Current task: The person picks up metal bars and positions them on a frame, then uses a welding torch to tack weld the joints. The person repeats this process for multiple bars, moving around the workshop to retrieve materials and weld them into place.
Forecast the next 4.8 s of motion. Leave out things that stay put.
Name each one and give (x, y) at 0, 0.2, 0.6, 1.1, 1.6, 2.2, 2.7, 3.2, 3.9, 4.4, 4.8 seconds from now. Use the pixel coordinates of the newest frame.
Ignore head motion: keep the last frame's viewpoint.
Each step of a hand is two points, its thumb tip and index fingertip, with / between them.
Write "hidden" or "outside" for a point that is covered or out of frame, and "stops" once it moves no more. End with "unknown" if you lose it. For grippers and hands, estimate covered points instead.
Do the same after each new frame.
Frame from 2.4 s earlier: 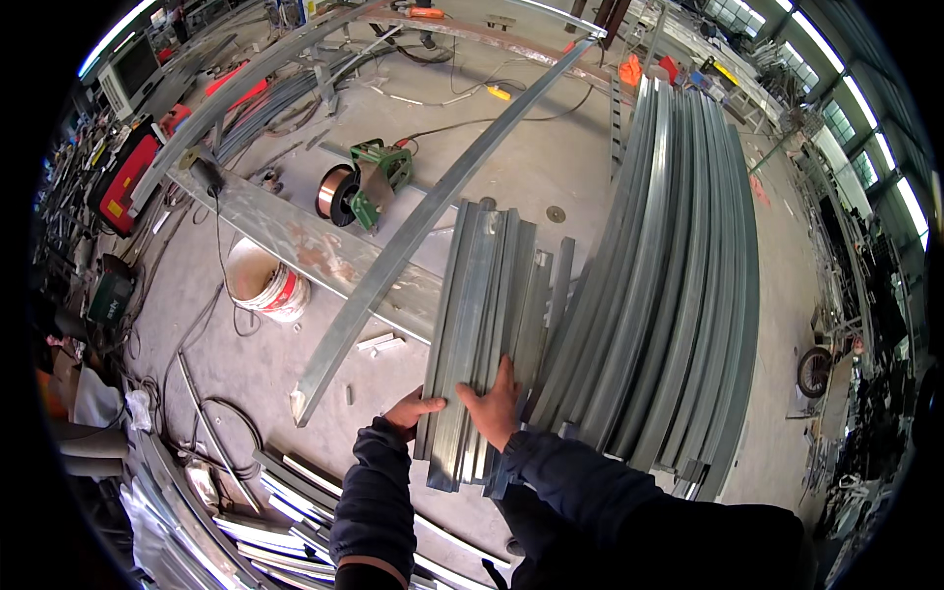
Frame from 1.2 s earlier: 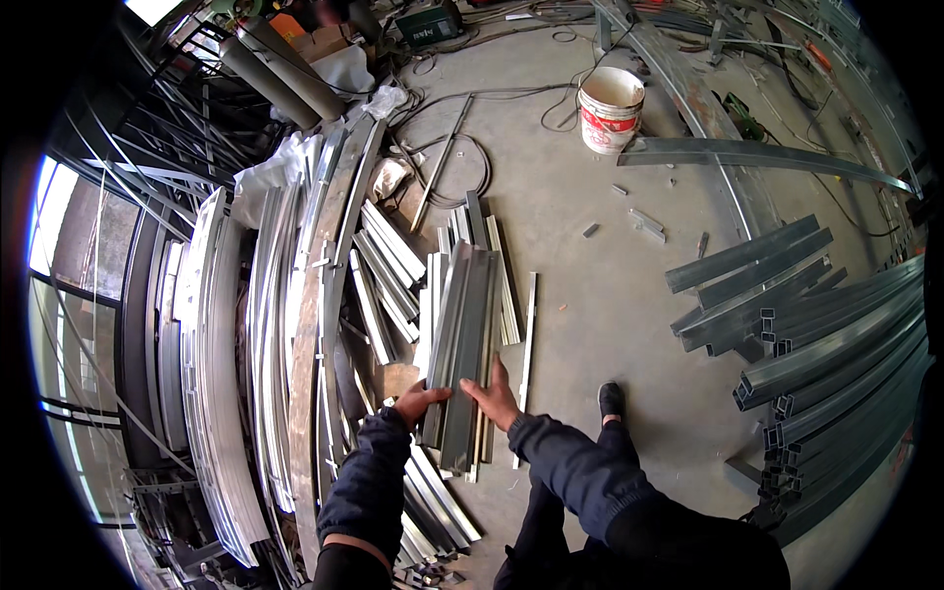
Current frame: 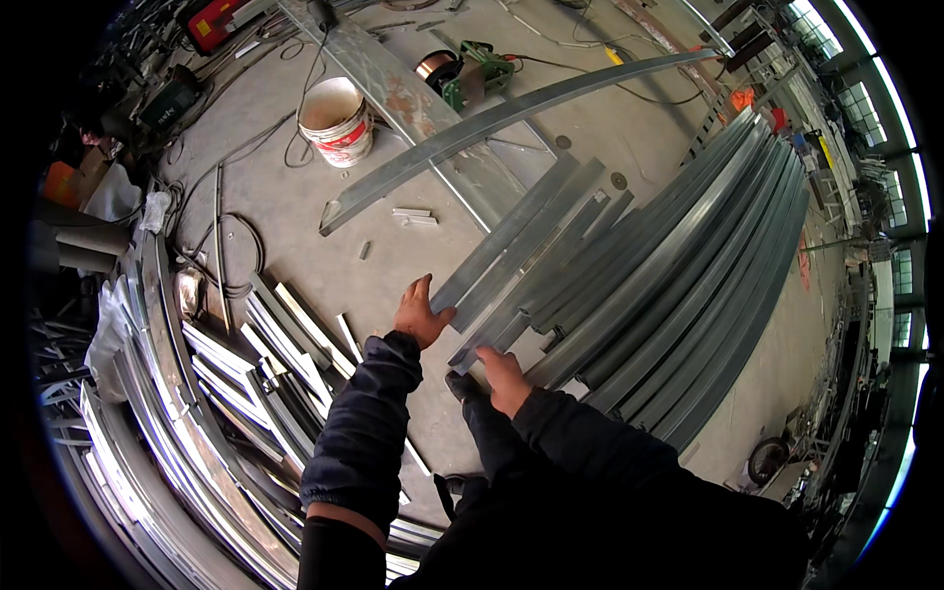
small bunch of short steel tubes: (524, 258) (531, 255) (525, 256) (510, 266) (373, 334) (374, 407) (374, 407) (374, 407) hidden hidden hidden
left hand: (451, 312)/(426, 275) (460, 307)/(435, 276) (469, 305)/(453, 287) (456, 326)/(450, 309) (370, 463)/(358, 445) outside/(399, 589) (463, 559)/(451, 552) (691, 538)/(689, 526) (718, 449)/(713, 438) (765, 355)/(761, 351) (804, 288)/(801, 285)
right hand: (479, 346)/(481, 350) (481, 331)/(486, 341) (490, 319)/(498, 327) (457, 318)/(462, 319) (366, 457)/(373, 444) (455, 576)/(448, 560) (615, 561)/(605, 551) (644, 566)/(651, 555) (799, 446)/(794, 451) (766, 457)/(766, 452) (791, 387)/(791, 386)

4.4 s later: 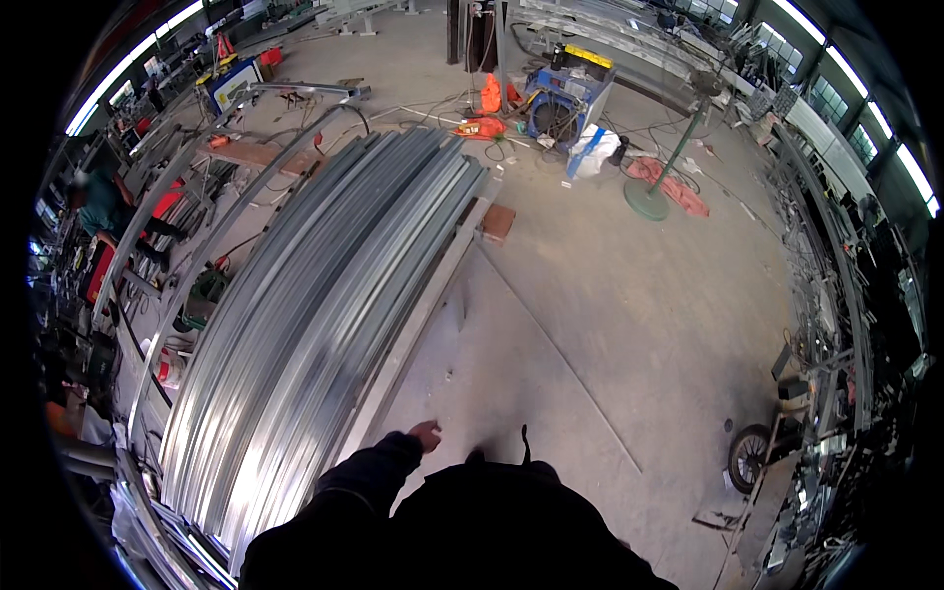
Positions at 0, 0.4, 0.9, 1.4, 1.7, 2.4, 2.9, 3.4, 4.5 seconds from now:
long galvanized steel frame bar: (211, 236) (211, 236) (211, 236) (211, 236) (211, 236) (211, 236) (211, 236) (258, 170) (264, 162)
shorter galvanized steel frame bar: (302, 87) (302, 87) (302, 87) (302, 87) (302, 87) (302, 87) (302, 87) (285, 78) (293, 78)
left hand: (439, 446)/(444, 439) (519, 289)/(519, 285) (540, 178)/(536, 178) (488, 111)/(483, 113) (460, 95)/(456, 101) (359, 101)/(360, 106) (304, 130)/(307, 141) (292, 148)/(303, 159) (301, 138)/(308, 142)
right hand: (594, 553)/(598, 544) (623, 424)/(628, 420) (592, 134)/(587, 135) (566, 146)/(567, 149) (509, 97)/(508, 99) (395, 85)/(395, 87) (339, 94)/(343, 104) (332, 96)/(338, 104) (337, 93)/(339, 95)

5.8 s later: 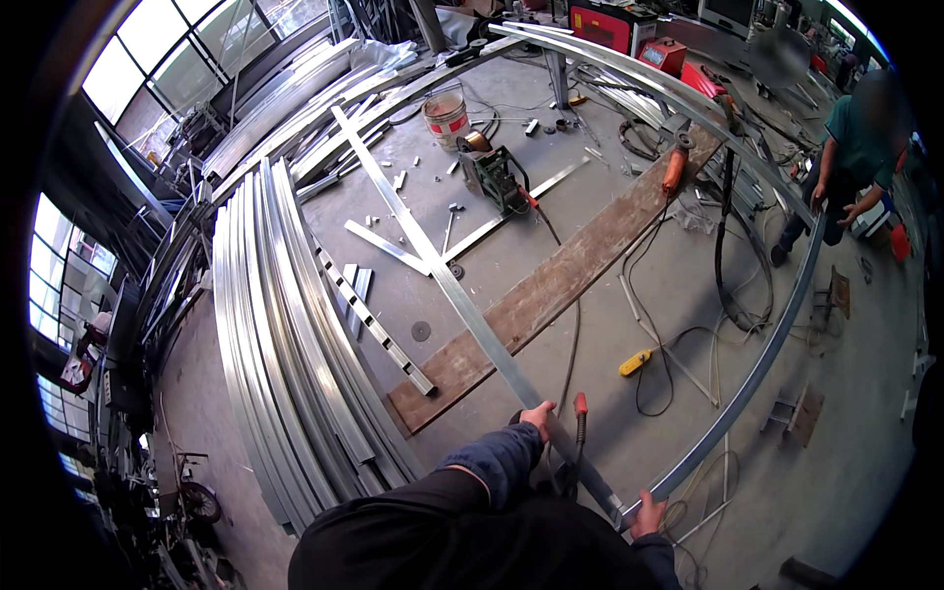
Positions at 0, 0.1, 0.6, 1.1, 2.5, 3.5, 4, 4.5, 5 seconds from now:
long galvanized steel frame bar: (435, 265) (439, 275) (444, 278) (445, 285) (438, 357) (483, 384) (527, 448) stops
shorter galvanized steel frame bar: (770, 358) (767, 359) (762, 362) (764, 367) (735, 398) (715, 416) (707, 427) (710, 437) (725, 411)
red-handled welding torch: (581, 403) (581, 403) (581, 403) (581, 403) (581, 403) (581, 403) (581, 403) (581, 403) (576, 480)
left hand: (553, 399)/(550, 407) (551, 401)/(548, 407) (547, 399)/(546, 408) (546, 405)/(545, 411) (511, 412)/(508, 417) (622, 503)/(629, 497) (649, 523)/(655, 512) (667, 524)/(670, 514) (666, 520)/(664, 514)
right hand: (644, 492)/(655, 486) (643, 491)/(653, 486) (636, 492)/(649, 487) (633, 497)/(656, 490) (638, 496)/(661, 487) (654, 494)/(672, 489) (678, 502)/(678, 493) (628, 496)/(629, 484) (548, 470)/(557, 456)

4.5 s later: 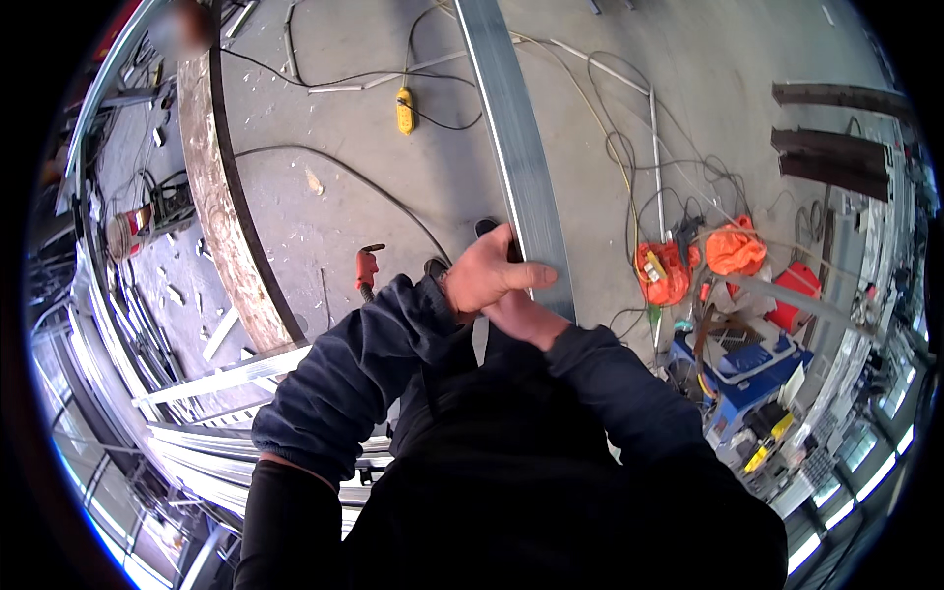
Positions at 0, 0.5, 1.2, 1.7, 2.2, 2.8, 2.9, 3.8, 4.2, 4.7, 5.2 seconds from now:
long galvanized steel frame bar: (243, 373) (243, 373) (243, 373) (243, 373) (424, 334) (417, 324) (415, 324) (401, 331) (396, 334) (401, 333) (414, 331)
shorter galvanized steel frame bar: (501, 88) (492, 68) (504, 26) (482, 44) (490, 50) (500, 57) (500, 61) (515, 82) (502, 81) stops
red-handled welding torch: (364, 267) (453, 312) (571, 367) (614, 323) (558, 282) (555, 270) (556, 272) (551, 269) (552, 270) (554, 271) (569, 272)
left hand: (552, 275)/(551, 243) (539, 278)/(539, 258) (545, 243)/(541, 230) (530, 237)/(528, 230) (531, 236)/(529, 227) (533, 244)/(535, 235) stops
right hand: (478, 282)/(467, 264) (400, 346)/(388, 325) (618, 407)/(625, 394) (591, 358)/(585, 348) (526, 292)/(529, 289) (527, 281)/(531, 279) (527, 281)/(531, 279) (527, 280)/(532, 276) (524, 280)/(528, 276) (525, 280)/(529, 277) (543, 285)/(543, 282)

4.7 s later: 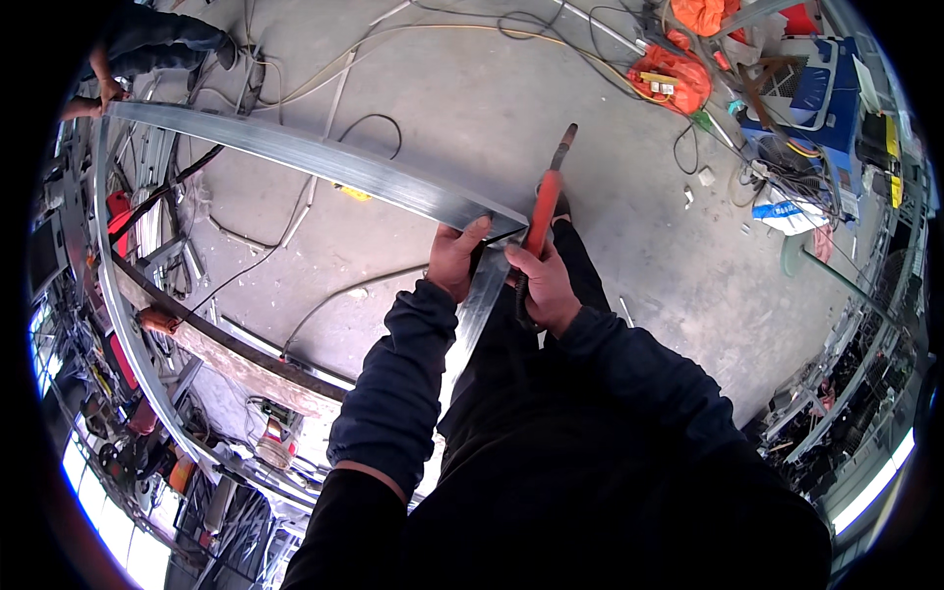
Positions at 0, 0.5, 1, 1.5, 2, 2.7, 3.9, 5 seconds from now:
red-handled welding torch: (546, 199) (560, 187) (637, 244) (636, 289) (601, 304) (583, 311) (579, 312) (579, 318)
right hand: (510, 248)/(517, 237) (529, 238)/(531, 231) (644, 299)/(651, 238) (659, 336)/(645, 289) (604, 339)/(600, 315) (584, 342)/(588, 316) stops

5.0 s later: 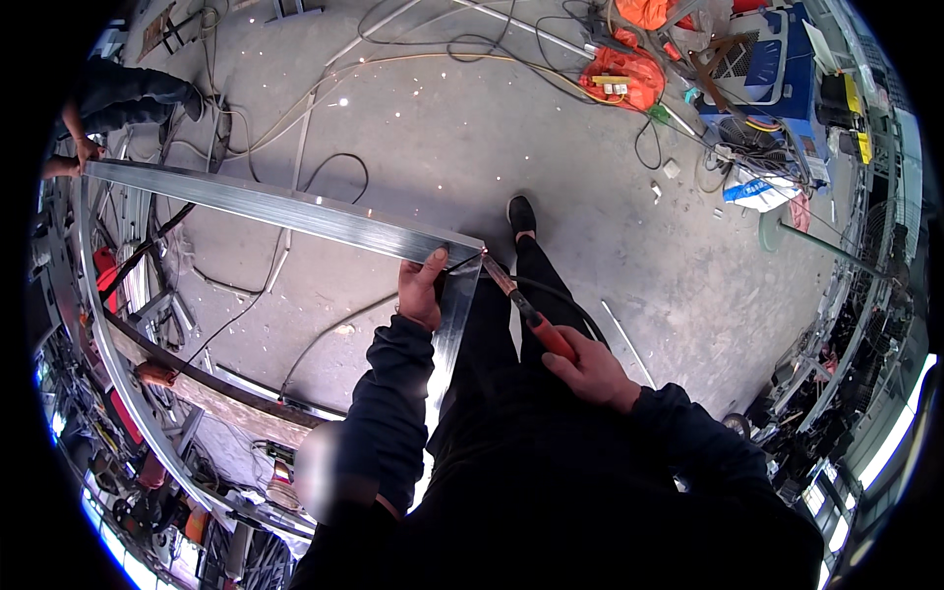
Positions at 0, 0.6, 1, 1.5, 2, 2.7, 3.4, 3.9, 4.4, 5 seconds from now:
red-handled welding torch: (544, 330) (549, 330) (553, 328) (545, 327) (545, 328) (542, 325) (565, 323) (550, 326) stops
left hand: (442, 251)/(441, 236) (449, 255)/(446, 236) (464, 263)/(450, 239) stops
right hand: (547, 358)/(551, 333) (552, 356)/(556, 332) (554, 355)/(557, 332) (547, 354)/(552, 331) (545, 354)/(550, 330) (542, 351)/(547, 330) (566, 350)/(566, 327) (552, 350)/(554, 332) (550, 347)/(549, 323) (554, 359)/(550, 319)

